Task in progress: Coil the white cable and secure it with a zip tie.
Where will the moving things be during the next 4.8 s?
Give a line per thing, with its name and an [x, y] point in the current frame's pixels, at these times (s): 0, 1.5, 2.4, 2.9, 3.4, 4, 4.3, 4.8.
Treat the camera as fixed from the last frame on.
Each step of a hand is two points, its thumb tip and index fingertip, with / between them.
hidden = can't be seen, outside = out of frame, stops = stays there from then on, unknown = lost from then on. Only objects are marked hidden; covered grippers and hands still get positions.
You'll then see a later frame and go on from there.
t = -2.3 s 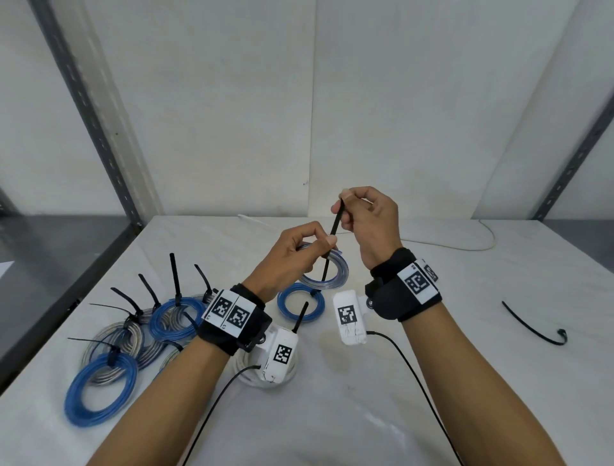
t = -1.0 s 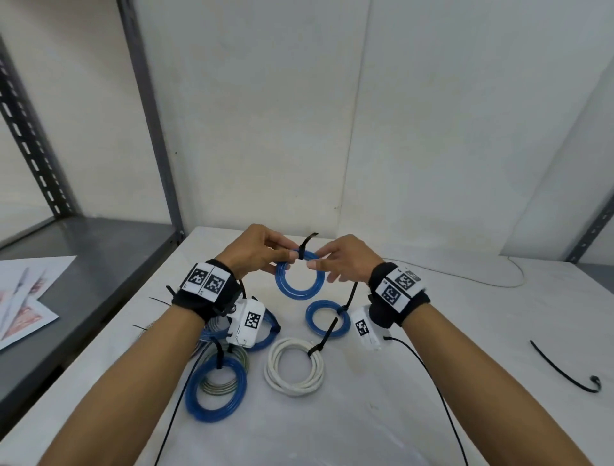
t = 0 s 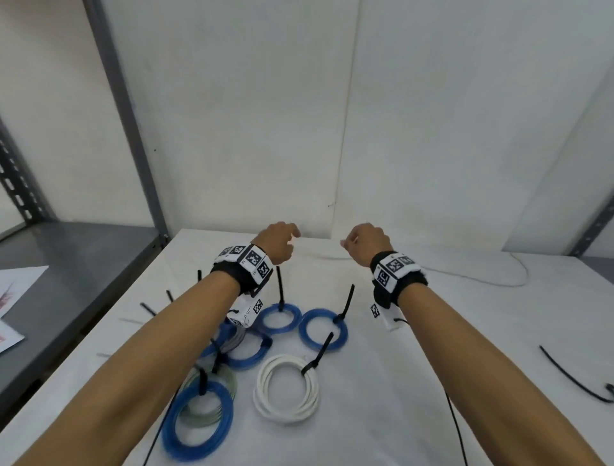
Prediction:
white cable: [460, 277] [370, 172] [336, 208] [322, 226] [309, 241] [310, 227] [302, 227] [346, 249]
left hand: [289, 248]/[297, 237] [305, 178]/[310, 182] [317, 236]/[330, 247] [344, 234]/[351, 248] [295, 220]/[311, 221] [278, 206]/[289, 218] [271, 204]/[285, 215] [331, 236]/[338, 262]
right hand: [344, 247]/[351, 252] [393, 224]/[381, 232] [357, 225]/[344, 235] [348, 237]/[338, 251] [319, 261]/[316, 277] [348, 252]/[381, 273] [348, 259]/[382, 279] [370, 236]/[380, 253]

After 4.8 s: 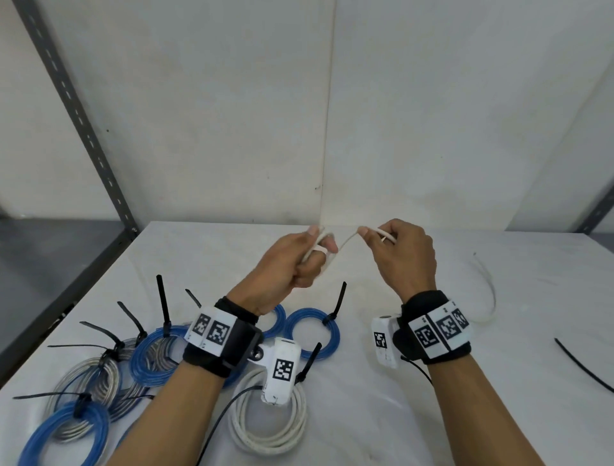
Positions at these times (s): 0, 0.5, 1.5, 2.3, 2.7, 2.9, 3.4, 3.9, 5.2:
white cable: [331, 245] [303, 241] [332, 247] [317, 240] [297, 233] [300, 238] [298, 232] [289, 228] [303, 245]
left hand: [314, 226]/[324, 258] [294, 217]/[324, 223] [317, 215]/[312, 245] [305, 216]/[332, 251] [291, 213]/[302, 239] [294, 209]/[300, 245] [290, 208]/[306, 239] [260, 201]/[270, 227] [266, 185]/[270, 239]
right hand: [362, 223]/[375, 243] [311, 244]/[302, 230] [365, 231]/[390, 253] [334, 226]/[318, 226] [305, 239]/[312, 242] [313, 236]/[313, 244] [312, 237]/[306, 240] [295, 256]/[314, 250] [334, 232]/[321, 213]

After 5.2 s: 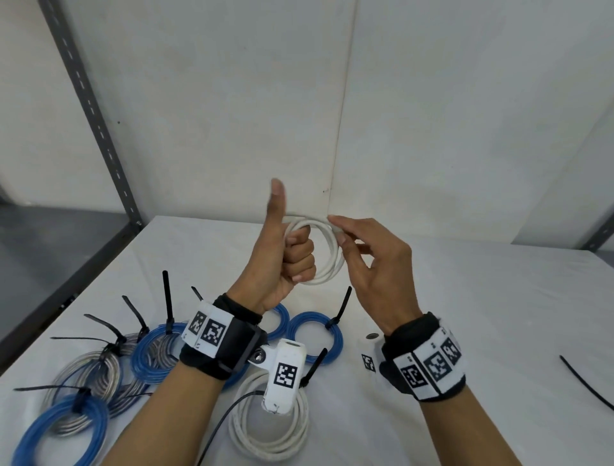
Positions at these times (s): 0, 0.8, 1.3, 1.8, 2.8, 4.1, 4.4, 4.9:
white cable: [315, 249] [320, 267] [330, 268] [437, 318] [347, 308] [329, 290] stops
black zip tie: [586, 383] [586, 383] [586, 383] [531, 367] [373, 320] [328, 281] stops
left hand: [282, 185]/[282, 241] [309, 228]/[307, 239] [319, 234]/[323, 229] [435, 270]/[436, 275] [332, 257]/[336, 259] [317, 252]/[326, 261] stops
right hand: [347, 237]/[335, 217] [332, 240]/[319, 229] [343, 236]/[335, 246] [504, 330]/[525, 329] [369, 282]/[373, 285] [343, 270]/[340, 271] stops

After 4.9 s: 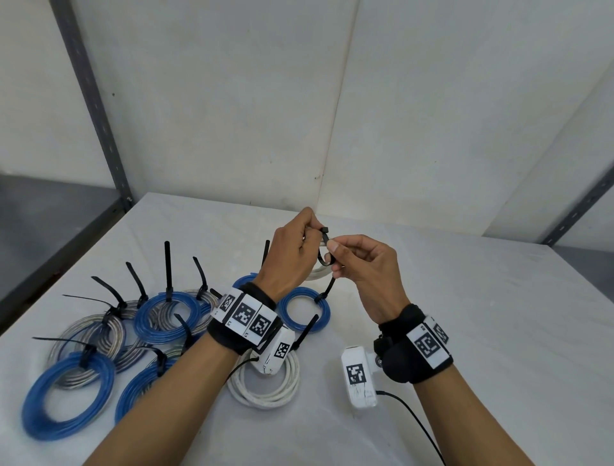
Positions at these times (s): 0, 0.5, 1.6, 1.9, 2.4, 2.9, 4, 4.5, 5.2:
white cable: [320, 263] [320, 262] [339, 273] [339, 274] [344, 276] [346, 278] [363, 244] [354, 326] [343, 351]
black zip tie: [324, 249] [323, 247] [348, 229] [342, 239] [354, 227] [361, 219] [388, 227] [379, 307] [364, 330]
left hand: [311, 228]/[319, 236] [310, 227]/[318, 235] [324, 234]/[332, 248] [327, 231]/[333, 247] [327, 238]/[333, 251] [351, 230]/[336, 252] [364, 244]/[341, 227] [346, 314]/[337, 305] [342, 333]/[328, 317]
right hand: [334, 244]/[330, 244] [334, 243]/[330, 242] [357, 197]/[354, 199] [343, 213]/[336, 221] [350, 213]/[347, 219] [356, 209]/[350, 213] [377, 199]/[388, 192] [369, 316]/[369, 306] [363, 343]/[358, 331]

